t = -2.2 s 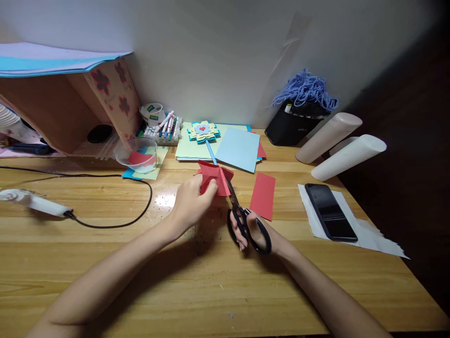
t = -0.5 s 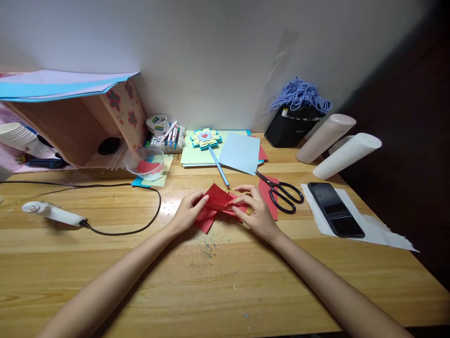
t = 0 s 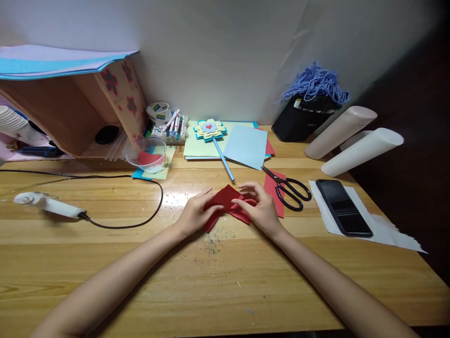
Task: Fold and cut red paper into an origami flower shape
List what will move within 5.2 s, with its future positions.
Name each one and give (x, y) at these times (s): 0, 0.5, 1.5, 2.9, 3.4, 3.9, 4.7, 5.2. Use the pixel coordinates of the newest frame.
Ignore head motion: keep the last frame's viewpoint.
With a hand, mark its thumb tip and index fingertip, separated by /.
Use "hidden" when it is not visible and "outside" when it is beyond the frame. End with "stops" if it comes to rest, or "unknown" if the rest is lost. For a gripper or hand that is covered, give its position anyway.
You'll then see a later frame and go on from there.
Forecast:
creased red origami paper: (227, 203) (225, 206) (227, 207) (228, 207) (227, 211) (225, 204) (215, 201) (214, 203)
left hand: (223, 207)/(226, 200) (222, 205)/(229, 201) (222, 199)/(225, 201) (220, 206)/(222, 204) (223, 213)/(223, 210) (224, 209)/(221, 189) (236, 219)/(233, 219) (239, 225)/(231, 227)
right hand: (235, 200)/(238, 191) (235, 204)/(233, 202) (234, 202)/(237, 202) (240, 199)/(241, 199) (236, 206)/(236, 206) (245, 226)/(242, 218) (249, 220)/(245, 216) (249, 218)/(244, 216)

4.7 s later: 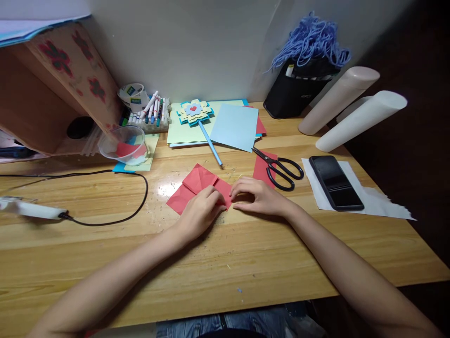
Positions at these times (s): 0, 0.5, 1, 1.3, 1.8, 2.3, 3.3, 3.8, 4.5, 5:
left hand: (224, 205)/(221, 206) (227, 211)/(220, 213) (231, 211)/(220, 208) (222, 203)/(217, 207) (222, 200)/(218, 204) (220, 207)/(220, 206) (221, 201)/(218, 206) stops
right hand: (236, 205)/(232, 202) (237, 203)/(232, 202) (234, 199)/(233, 202) (234, 201)/(232, 200) (233, 200)/(237, 200) (234, 200)/(238, 200) (232, 199)/(237, 200) (230, 197)/(238, 197) (231, 196)/(239, 197) (237, 193)/(246, 191)

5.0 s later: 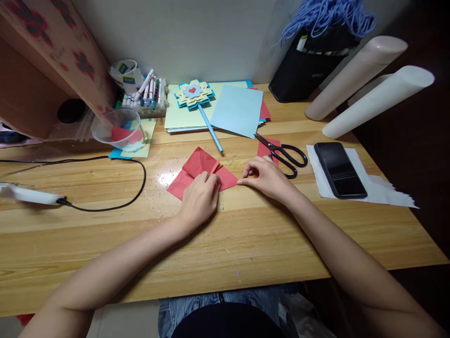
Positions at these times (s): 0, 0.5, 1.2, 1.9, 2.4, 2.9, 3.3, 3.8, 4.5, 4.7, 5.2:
creased red origami paper: (200, 172) (200, 171) (200, 172) (201, 173) (196, 173) (211, 183) (201, 175) (203, 183) (212, 181) (217, 190) (209, 182)
left hand: (218, 185)/(218, 186) (218, 188)/(217, 186) (217, 188)/(217, 185) (215, 192)/(218, 187) (215, 182)/(217, 177) (213, 174)/(216, 175) (203, 187)/(204, 187) (207, 202)/(207, 192) (214, 186)/(212, 197) (212, 197)/(204, 208) (198, 178)/(194, 176)
right hand: (236, 180)/(246, 178) (232, 198)/(223, 196) (243, 188)/(239, 192) (236, 173)/(228, 168) (224, 174)/(221, 172) (228, 197)/(225, 191) (225, 196)/(225, 194) (225, 178)/(225, 181) (238, 164)/(238, 171) (234, 168)/(230, 174) (223, 179)/(227, 174)

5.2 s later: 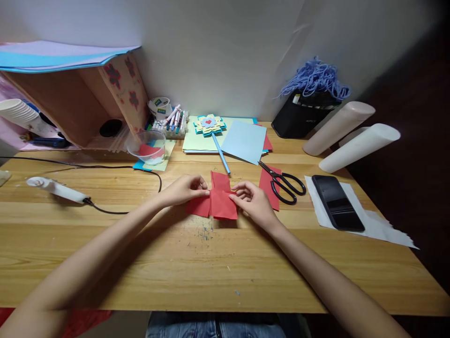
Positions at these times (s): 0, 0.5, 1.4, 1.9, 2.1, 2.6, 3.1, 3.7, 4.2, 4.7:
creased red origami paper: (218, 198) (212, 193) (211, 194) (214, 192) (215, 191) (213, 190) (216, 186) stops
left hand: (209, 193)/(204, 191) (196, 202)/(199, 203) (197, 210)/(197, 210) (197, 208)/(199, 208) (196, 208)/(199, 208) (192, 206)/(196, 206) (201, 212)/(195, 207) (201, 212)/(194, 208) (195, 213)/(191, 207) (199, 211)/(192, 207)
right hand: (230, 196)/(234, 193) (212, 216)/(209, 214) (214, 212)/(211, 214) (211, 211)/(215, 215) (211, 210)/(215, 215) (209, 205)/(210, 208) (209, 200)/(208, 202) stops

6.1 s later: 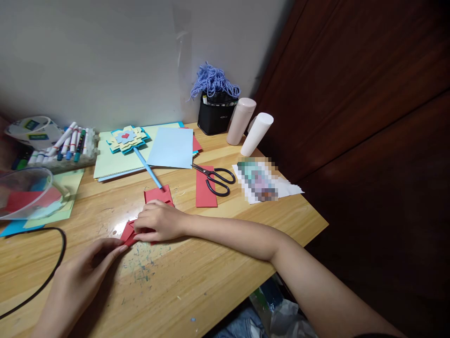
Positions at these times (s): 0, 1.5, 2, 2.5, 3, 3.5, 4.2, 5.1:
creased red origami paper: (146, 210) (146, 213) (147, 215) (145, 221) stops
left hand: (128, 250)/(123, 248) (128, 252)/(124, 241) (125, 252)/(122, 247) (123, 256)/(125, 250) (122, 257)/(126, 252) (126, 251)/(126, 254) (122, 254)/(125, 252) (125, 258)/(121, 260)
right hand: (133, 239)/(140, 232) (133, 243)/(140, 232) (133, 238)/(141, 234) (136, 238)/(141, 238) (140, 238)/(143, 240) stops

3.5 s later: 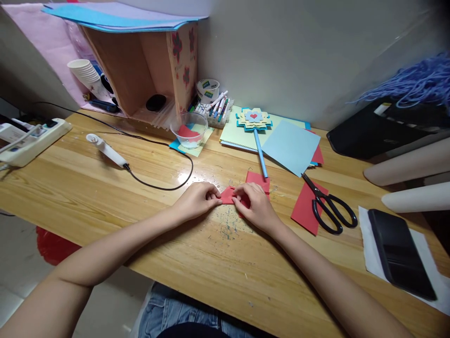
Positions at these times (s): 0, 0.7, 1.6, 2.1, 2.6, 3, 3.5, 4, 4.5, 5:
left hand: (224, 201)/(220, 202) (220, 200)/(220, 200) (220, 204)/(214, 203) (217, 200)/(213, 204) (214, 201)/(215, 198) (217, 200)/(216, 198) (218, 200)/(229, 192) (227, 200)/(230, 194) (226, 200)/(231, 195) (226, 204)/(231, 199)
right hand: (236, 198)/(235, 197) (235, 200)/(235, 202) (236, 200)/(236, 202) (235, 199)/(235, 201) (233, 208)/(222, 206) (233, 208)/(220, 206) (239, 204)/(234, 208) (240, 204)/(235, 204) (237, 199)/(239, 199) (237, 202)/(237, 203)

